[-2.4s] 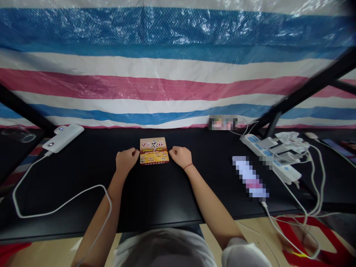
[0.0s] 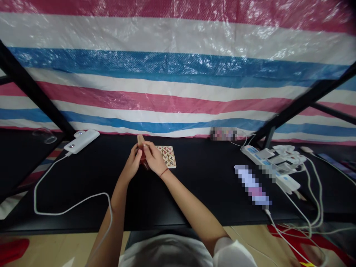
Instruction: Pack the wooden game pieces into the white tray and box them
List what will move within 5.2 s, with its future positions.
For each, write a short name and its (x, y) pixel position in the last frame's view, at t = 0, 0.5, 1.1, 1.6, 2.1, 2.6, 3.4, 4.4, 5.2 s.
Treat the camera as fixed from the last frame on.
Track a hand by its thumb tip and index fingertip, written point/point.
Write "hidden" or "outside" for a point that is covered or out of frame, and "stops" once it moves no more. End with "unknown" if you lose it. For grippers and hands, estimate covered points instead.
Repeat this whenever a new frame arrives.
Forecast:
round wooden chess piece: hidden hidden hidden hidden hidden hidden (167, 150) (182, 147) (183, 146)
right hand: (146, 147)/(143, 143) (177, 152)/(173, 151) (175, 153)/(171, 151) (174, 155)/(171, 152) (172, 157)/(169, 154) (170, 157)/(168, 154) (168, 153)/(165, 147) (181, 150)/(180, 148) (181, 149)/(179, 147)

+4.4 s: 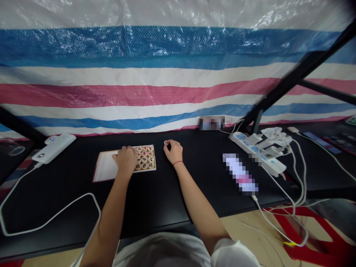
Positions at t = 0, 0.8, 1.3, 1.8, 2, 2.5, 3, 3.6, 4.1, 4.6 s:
round wooden chess piece: hidden hidden (148, 149) (151, 148) (169, 141) (166, 142) (163, 139) stops
left hand: (133, 149)/(132, 152) (131, 146)/(131, 147) (148, 150)/(148, 147) (149, 151)/(147, 144) (138, 146)/(138, 142) (130, 147)/(133, 145) (131, 149)/(132, 150) (137, 148)/(135, 150) (139, 145)/(137, 145) (139, 144)/(136, 141)
right hand: (166, 146)/(165, 144) (165, 145)/(163, 143) (151, 152)/(148, 149) (154, 152)/(152, 151) (167, 145)/(167, 142) (167, 145)/(166, 143) (164, 143)/(164, 141) (151, 149)/(152, 145) (149, 151)/(149, 144) (169, 140)/(168, 138)

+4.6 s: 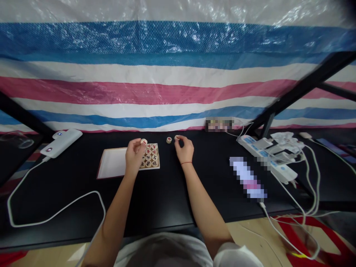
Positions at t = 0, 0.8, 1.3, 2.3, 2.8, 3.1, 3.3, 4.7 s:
round wooden chess piece: (144, 142) (154, 148) (175, 139) stops
round wooden chess piece: hidden hidden hidden hidden (154, 148) (172, 139) (182, 139) (180, 140)
round wooden chess piece: hidden hidden hidden hidden (151, 145) (143, 143) (140, 142) (145, 142)
left hand: (145, 143)/(141, 140) (155, 151)/(155, 145) (147, 147)/(148, 140) (149, 146)/(147, 149) (152, 145)/(149, 146) (144, 143)/(141, 139) (144, 144)/(141, 138) (147, 144)/(144, 139)
right hand: (175, 140)/(174, 138) (154, 150)/(154, 148) (176, 143)/(175, 140) (158, 146)/(156, 146) (154, 150)/(152, 145) (173, 141)/(172, 139) (182, 139)/(182, 139) (180, 141)/(180, 140)

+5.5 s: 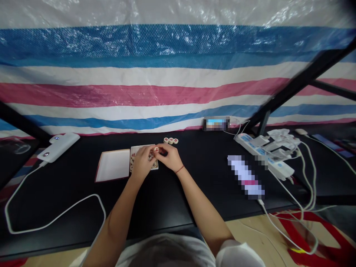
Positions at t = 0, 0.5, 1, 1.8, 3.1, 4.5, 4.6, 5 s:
round wooden chess piece: (156, 149) (183, 139) (176, 139) stops
round wooden chess piece: hidden hidden hidden hidden (142, 143) (181, 140) stops
left hand: (155, 153)/(156, 147) (153, 151)/(153, 144) (152, 151)/(153, 144) (145, 148)/(144, 152) (145, 145)/(141, 138) (153, 150)/(153, 144) (152, 150)/(153, 144) (140, 148)/(142, 145)
right hand: (156, 151)/(155, 148) (183, 141)/(183, 139) (177, 143)/(175, 140) (159, 147)/(156, 148) (182, 142)/(182, 142) (181, 143)/(181, 141) (181, 143)/(181, 141) (175, 142)/(176, 139)

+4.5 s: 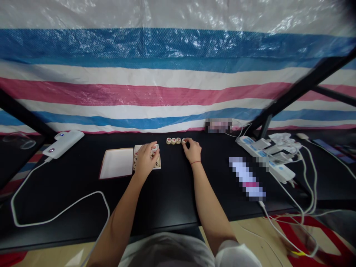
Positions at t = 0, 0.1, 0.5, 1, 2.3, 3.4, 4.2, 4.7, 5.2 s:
round wooden chess piece: hidden hidden hidden hidden hidden (153, 150) (154, 149) (154, 150) (170, 151)
round wooden chess piece: hidden hidden hidden hidden hidden (150, 149) (151, 148) (149, 148) (139, 147)
left hand: (157, 149)/(157, 143) (156, 149)/(157, 143) (144, 146)/(145, 144) (141, 150)/(140, 152) (142, 154)/(143, 154) (155, 149)/(152, 147) (153, 148)/(152, 145) (152, 147)/(149, 142) (142, 144)/(144, 148)
right hand: (184, 143)/(184, 141) (184, 143)/(184, 141) (178, 142)/(179, 139) (156, 148)/(156, 154) (157, 149)/(156, 154) (153, 153)/(151, 147) (154, 153)/(151, 149) (154, 152)/(152, 150) (171, 151)/(172, 152)

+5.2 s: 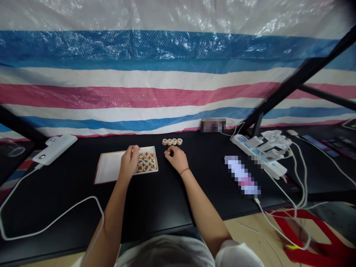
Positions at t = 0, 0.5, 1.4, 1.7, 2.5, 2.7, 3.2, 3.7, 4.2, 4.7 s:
round wooden chess piece: (134, 150) (134, 150) (170, 147) (166, 148) stops
round wooden chess piece: hidden hidden hidden hidden hidden hidden hidden (152, 155) (154, 153) (176, 147)
round wooden chess piece: hidden hidden hidden hidden hidden hidden hidden (149, 153) (148, 151) (137, 146)
left hand: (137, 147)/(139, 151) (135, 150)/(139, 147) (152, 157)/(150, 146) (147, 153)/(146, 145) (135, 153)/(137, 152) (139, 154)/(140, 156) (141, 155)/(141, 156) (149, 152)/(149, 149) (148, 150)/(148, 148) (141, 148)/(137, 142)
right hand: (167, 152)/(168, 153) (169, 155)/(167, 154) (168, 149)/(168, 145) (168, 151)/(167, 148) (162, 150)/(161, 146) (152, 155)/(153, 151) (151, 156)/(152, 152) (150, 159)/(150, 150) (154, 156)/(152, 149) (174, 149)/(175, 147)

